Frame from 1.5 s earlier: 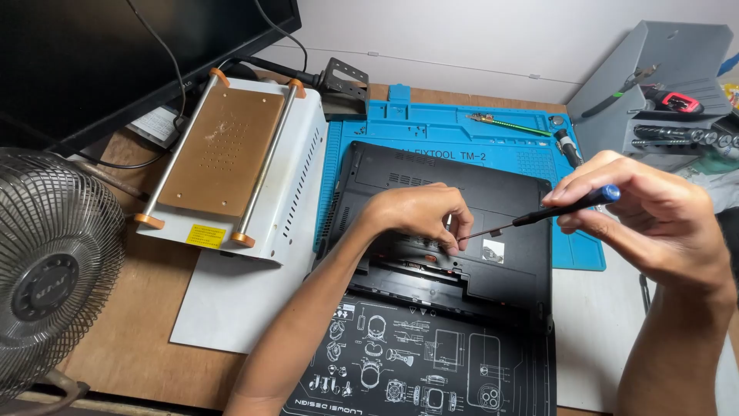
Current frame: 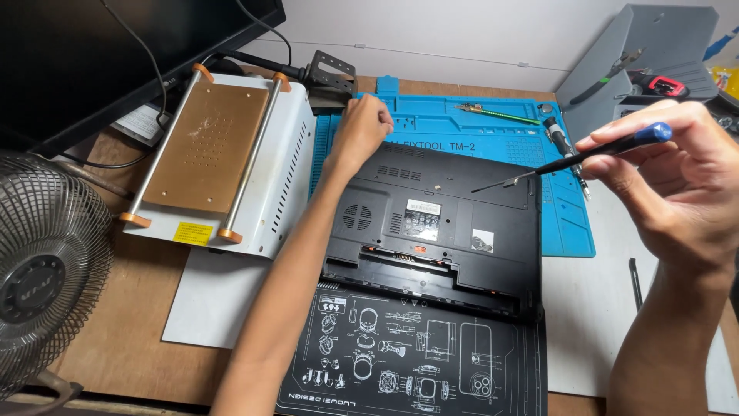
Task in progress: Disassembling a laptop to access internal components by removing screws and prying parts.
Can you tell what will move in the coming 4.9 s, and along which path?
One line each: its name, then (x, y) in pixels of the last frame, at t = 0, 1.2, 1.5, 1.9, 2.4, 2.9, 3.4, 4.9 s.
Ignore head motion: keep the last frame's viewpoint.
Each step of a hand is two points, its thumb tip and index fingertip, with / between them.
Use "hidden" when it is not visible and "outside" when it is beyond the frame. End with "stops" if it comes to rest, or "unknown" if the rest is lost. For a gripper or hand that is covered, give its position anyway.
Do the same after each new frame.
black precision screwdriver with blue cap: (572, 161) (541, 170) (532, 173) (527, 174) (499, 185) (461, 193) (468, 193) (380, 80)
left hand: (384, 127)/(386, 139) (412, 141)/(411, 134) (418, 159)/(420, 143) (427, 164)/(430, 145) (413, 194)/(420, 172) (386, 215)/(397, 178) (383, 213)/(393, 172) (353, 132)/(362, 108)
right hand: (583, 161)/(612, 135) (552, 170)/(570, 146) (545, 171)/(557, 150) (542, 172)/(551, 151) (515, 184)/(535, 165) (475, 193)/(484, 175) (481, 192)/(490, 174) (392, 51)/(427, 17)

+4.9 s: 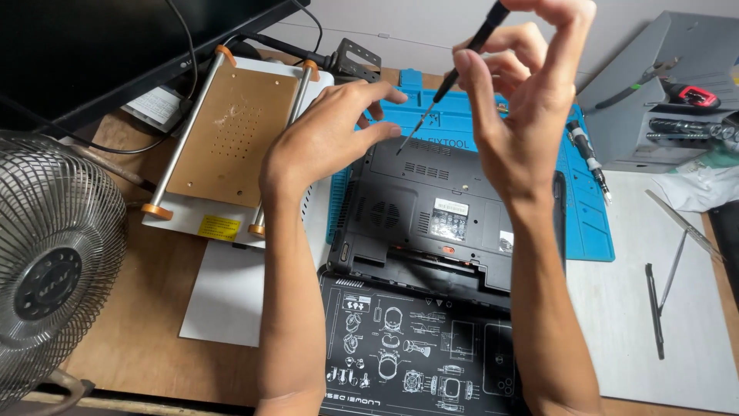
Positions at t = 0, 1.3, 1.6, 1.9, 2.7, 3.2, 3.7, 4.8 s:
black precision screwdriver with blue cap: (450, 79) (380, 108) (381, 117) (381, 116) (381, 111) (380, 114) (378, 116) (382, 110)
left hand: (397, 129)/(405, 104) (365, 126)/(376, 115) (372, 132)/(382, 132) (377, 125)/(396, 121) (387, 128)/(379, 125) (386, 133)/(373, 129) (388, 140)/(375, 128) (386, 146)/(379, 126)
right hand: (464, 49)/(518, 16) (375, 94)/(388, 62) (370, 100)/(392, 86) (378, 92)/(396, 82) (377, 96)/(391, 79) (375, 96)/(387, 80) (380, 93)/(384, 76) (380, 93)/(385, 71)

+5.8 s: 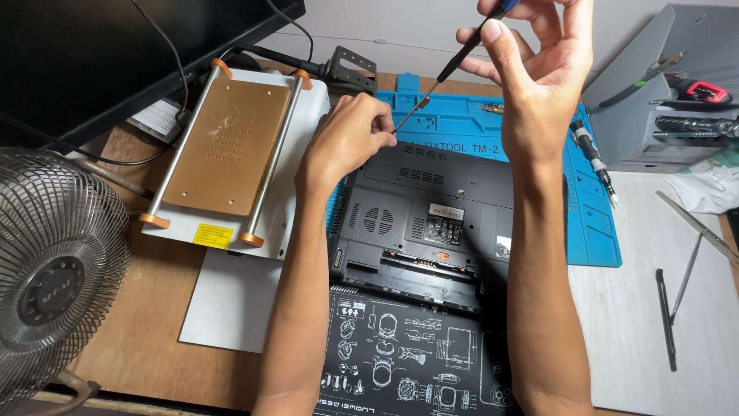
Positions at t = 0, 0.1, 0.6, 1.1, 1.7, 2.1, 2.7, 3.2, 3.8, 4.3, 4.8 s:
black precision screwdriver with blue cap: (454, 64) (454, 63) (532, 67) (623, 135) (630, 130) (596, 139) (513, 147) (481, 114) (365, 75) (367, 79) (373, 69)
left hand: (393, 140)/(386, 147) (395, 139)/(388, 146) (395, 135)/(387, 145) (402, 129)/(393, 139) (429, 127)/(405, 119) (436, 146)/(416, 149) (503, 165)/(514, 154) (480, 132)/(491, 127) (372, 76)/(372, 77) (370, 79)/(374, 72) (379, 68)/(383, 62)
right hand: (491, 23)/outside (492, 22)/outside (549, 22)/(584, 23) (630, 113)/(667, 69) (636, 107)/(677, 67) (599, 118)/(627, 84) (534, 128)/(546, 96) (530, 120)/(561, 77) (541, 115)/(560, 85) (541, 115)/(562, 84) (546, 113)/(568, 84)

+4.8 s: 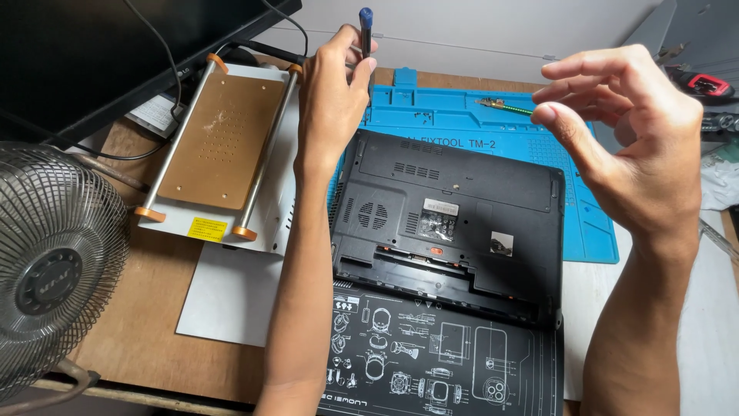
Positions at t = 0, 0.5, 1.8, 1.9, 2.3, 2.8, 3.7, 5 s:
black precision screwdriver with blue cap: (365, 61) (360, 65) (363, 67) (367, 70) (351, 73) (342, 68) (351, 70) (356, 71)
left hand: (371, 60)/(374, 55) (364, 61)/(369, 57) (374, 64)/(357, 75) (379, 66)/(358, 78) (366, 64)/(345, 79) (352, 65)/(341, 73) (360, 65)/(334, 19) (362, 67)/(356, 23)

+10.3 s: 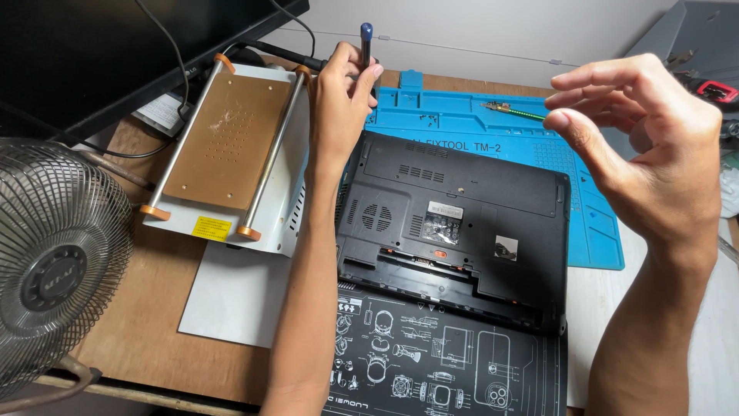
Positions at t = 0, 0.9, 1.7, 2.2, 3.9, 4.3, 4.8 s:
black precision screwdriver with blue cap: (365, 73) (369, 78) (464, 130) (493, 184) hidden (538, 234) (512, 232)
left hand: (377, 64)/(373, 71) (388, 74)/(363, 86) (481, 142)/(477, 146) (504, 201)/(502, 201) (492, 200)/(488, 193) (478, 232)/(501, 199) (481, 242)/(505, 214)
right hand: (547, 112)/(564, 85) (548, 111)/(567, 85) (537, 126)/(559, 85) (529, 168)/(535, 137) unknown

